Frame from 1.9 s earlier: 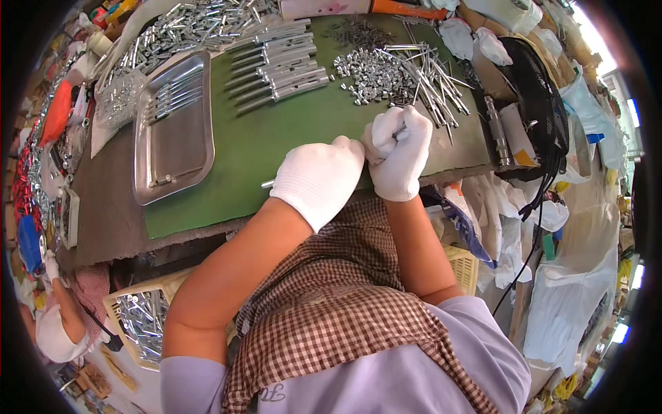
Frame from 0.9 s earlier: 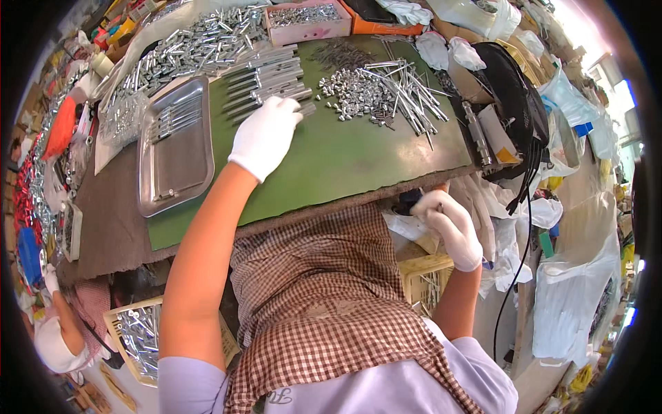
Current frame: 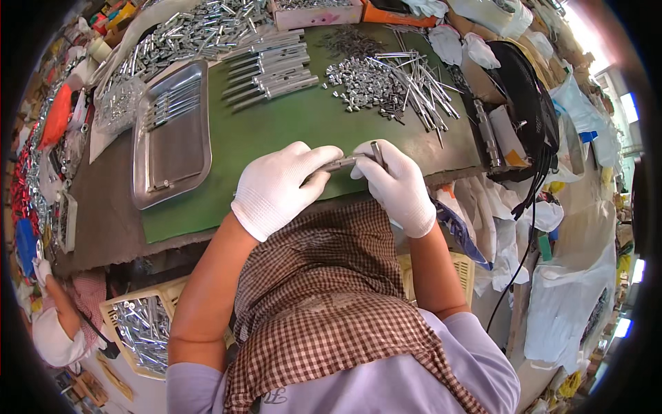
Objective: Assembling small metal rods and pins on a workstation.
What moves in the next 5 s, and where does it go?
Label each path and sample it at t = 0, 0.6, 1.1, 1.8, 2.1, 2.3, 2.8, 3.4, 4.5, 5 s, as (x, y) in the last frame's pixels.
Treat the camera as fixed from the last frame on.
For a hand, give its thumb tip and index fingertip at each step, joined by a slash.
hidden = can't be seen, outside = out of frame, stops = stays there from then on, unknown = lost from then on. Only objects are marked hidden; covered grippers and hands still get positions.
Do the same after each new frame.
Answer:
steel rod with cylindrical sleeve: (310, 171) (305, 187) (307, 185) (308, 184) (307, 184) (309, 184) (306, 184) (312, 182) (425, 230) (337, 160)
short steel hand tool: (379, 156) (402, 97) (378, 122) (408, 114) (391, 156) (372, 169) (383, 150) (387, 150) hidden hidden
left hand: (320, 175)/(333, 156) (329, 184)/(335, 175) (332, 181)/(337, 171) (332, 179)/(339, 171) (332, 180)/(339, 171) (332, 180)/(338, 168) (337, 181)/(344, 166) (344, 178)/(329, 177) (419, 236)/(418, 214) (334, 167)/(336, 157)
right hand: (362, 162)/(357, 164) (393, 98)/(394, 97) (366, 126)/(360, 114) (393, 116)/(408, 118) (379, 151)/(383, 145) (363, 169)/(364, 161) (359, 165)/(363, 151) (402, 118)/(383, 158) (451, 203)/(440, 208) (479, 136)/(492, 141)

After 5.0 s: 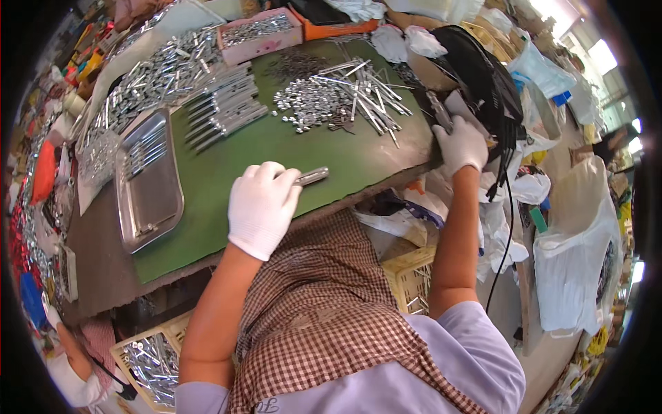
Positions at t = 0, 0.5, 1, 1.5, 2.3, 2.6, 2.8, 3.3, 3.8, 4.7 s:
steel rod with cylindrical sleeve: (294, 182) (293, 185) (314, 179) hidden hidden hidden hidden hidden hidden hidden
steel rod with cylindrical sleeve: (233, 127) (233, 127) (233, 127) (239, 126) (267, 204) (270, 202) (270, 203) (272, 211) stops
short steel hand tool: hidden hidden hidden hidden (328, 175) (339, 171) (341, 166) (328, 93) (328, 121) (338, 124)
long metal bracket gauge: (443, 117) (340, 176) (444, 122) stops
left hand: (294, 189)/(294, 178) (299, 186)/(288, 177) (318, 190)/(307, 179) (255, 127)/(246, 117) (283, 205)/(289, 180) (283, 203)/(298, 179) (290, 200)/(302, 178) (295, 203)/(300, 193) stops
right hand: (439, 126)/(454, 129) (347, 202)/(351, 160) (381, 157)/(386, 133) (459, 237)/(455, 234) (313, 184)/(313, 193) (319, 175)/(321, 182) (323, 170)/(328, 186) (318, 94)/(326, 92) (317, 126)/(310, 117) (328, 131)/(339, 130)

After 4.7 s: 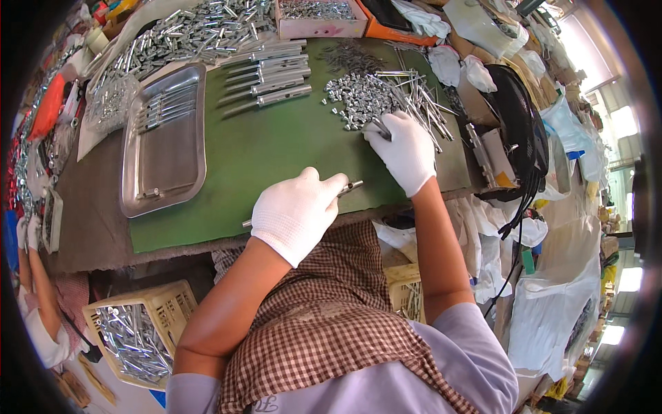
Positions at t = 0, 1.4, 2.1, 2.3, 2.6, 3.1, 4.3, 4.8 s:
steel rod with cylindrical sleeve: (304, 204) (302, 203) (306, 204) (308, 198) (393, 219) hidden hidden hidden
steel rod with cylindrical sleeve: (268, 99) (268, 99) (268, 99) (268, 99) (268, 99) (282, 116) (309, 199) (305, 209)
short steel hand tool: (383, 129) (370, 189) (384, 174) (389, 162) hidden hidden (386, 183) (380, 90)
left hand: (329, 197)/(333, 189) (334, 199)/(341, 183) (335, 196)/(323, 192) (337, 194)/(330, 172) (382, 201)/(388, 160) (297, 118)/(290, 108) (326, 195)/(339, 180) (329, 205)/(334, 195)
right hand: (371, 134)/(381, 135) (363, 192)/(362, 183) (396, 147)/(376, 183) (402, 134)/(381, 156) (422, 207)/(424, 202) (430, 231)/(416, 211) (365, 186)/(362, 179) (371, 90)/(375, 91)

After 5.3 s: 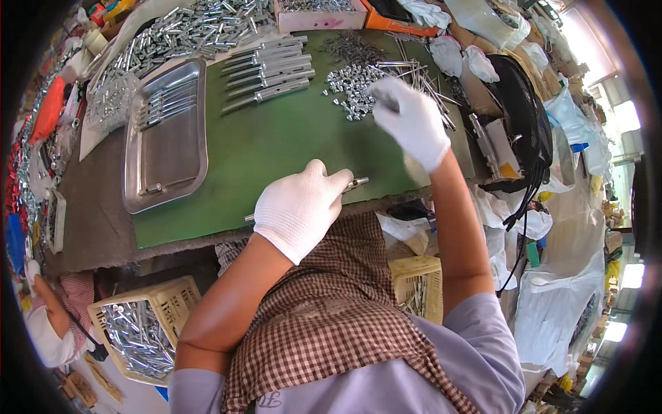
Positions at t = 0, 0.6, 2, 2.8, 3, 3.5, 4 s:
short steel hand tool: (387, 101) (371, 188) (376, 156) (372, 179) (373, 182) (394, 157) (393, 173)
right hand: (377, 109)/(374, 99) (361, 186)/(362, 181) (377, 160)/(379, 150) (356, 186)/(369, 179) (359, 187)/(373, 181) (398, 132)/(376, 147) (407, 147)/(383, 183)

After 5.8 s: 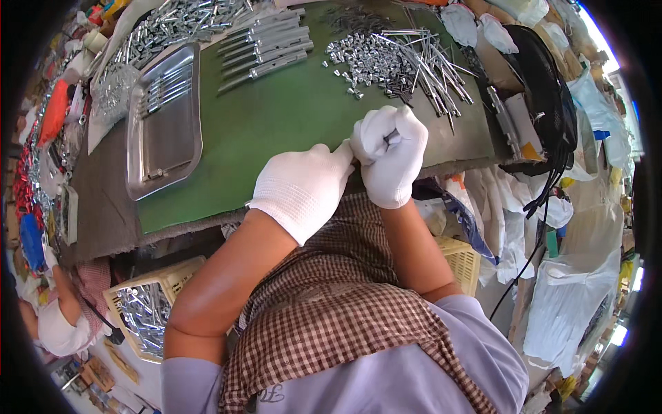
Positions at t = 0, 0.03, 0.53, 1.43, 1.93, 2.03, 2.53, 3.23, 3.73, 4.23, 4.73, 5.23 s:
steel rod with cylindrical sleeve: (307, 178) (308, 178) (321, 162) (325, 171) (327, 166) (328, 170) (312, 174) (335, 192) (355, 202) (384, 208) (392, 206) (406, 202)
short steel hand tool: (391, 136) (392, 135) (379, 155) (383, 163) (403, 122) (405, 129) (418, 142) (409, 158) hidden hidden hidden hidden
left hand: (343, 170)/(340, 156) (343, 170)/(338, 158) (344, 162)/(341, 138) (352, 168)/(352, 156) (351, 162)/(351, 152) (353, 166)/(352, 155) (333, 167)/(337, 149) (354, 193)/(352, 161) (356, 193)/(366, 157) (364, 209)/(370, 146) (374, 209)/(371, 144) (394, 210)/(391, 149)
right hand: (408, 104)/(386, 148) (403, 104)/(383, 147) (365, 151)/(363, 148) (369, 163)/(368, 155) (395, 127)/(396, 120) (390, 132)/(393, 123) (397, 140)/(392, 124) (385, 159)/(376, 144) (384, 130)/(370, 129) (384, 117)/(368, 121) (384, 119)/(365, 123) (392, 114)/(377, 118)

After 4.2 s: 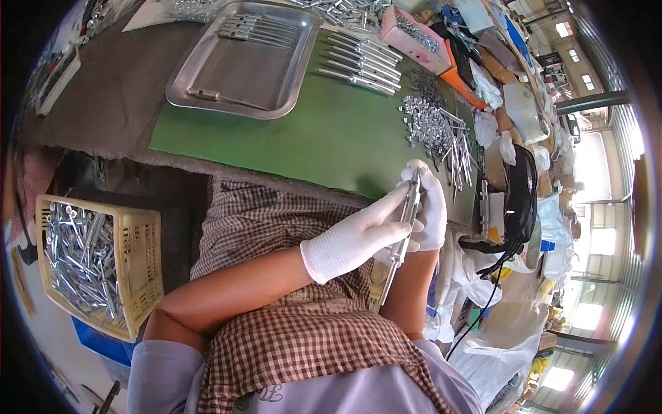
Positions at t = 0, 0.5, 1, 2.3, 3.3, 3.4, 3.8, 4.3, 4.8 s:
steel rod with cylindrical sleeve: (402, 234) (409, 235) (421, 235) (382, 191) (396, 155) (400, 154) (396, 149) (390, 164) (418, 189)
short steel hand tool: hidden hidden hidden (443, 192) (441, 219) (441, 221) (445, 217) (460, 160) (455, 120)
left hand: (410, 226)/(413, 185) (414, 229)/(411, 184) (431, 234)/(422, 194) (392, 196)/(402, 172) (390, 168)/(410, 162) (390, 166)/(414, 162) (387, 163)/(415, 158) (408, 170)/(417, 142) (425, 185)/(430, 144)
right hand: (424, 170)/(410, 167) (427, 172)/(409, 168) (431, 171)/(417, 168) (425, 181)/(425, 170) (413, 198)/(427, 188) (413, 200)/(428, 190) (421, 194)/(434, 186) (440, 146)/(434, 136) (438, 117)/(422, 114)

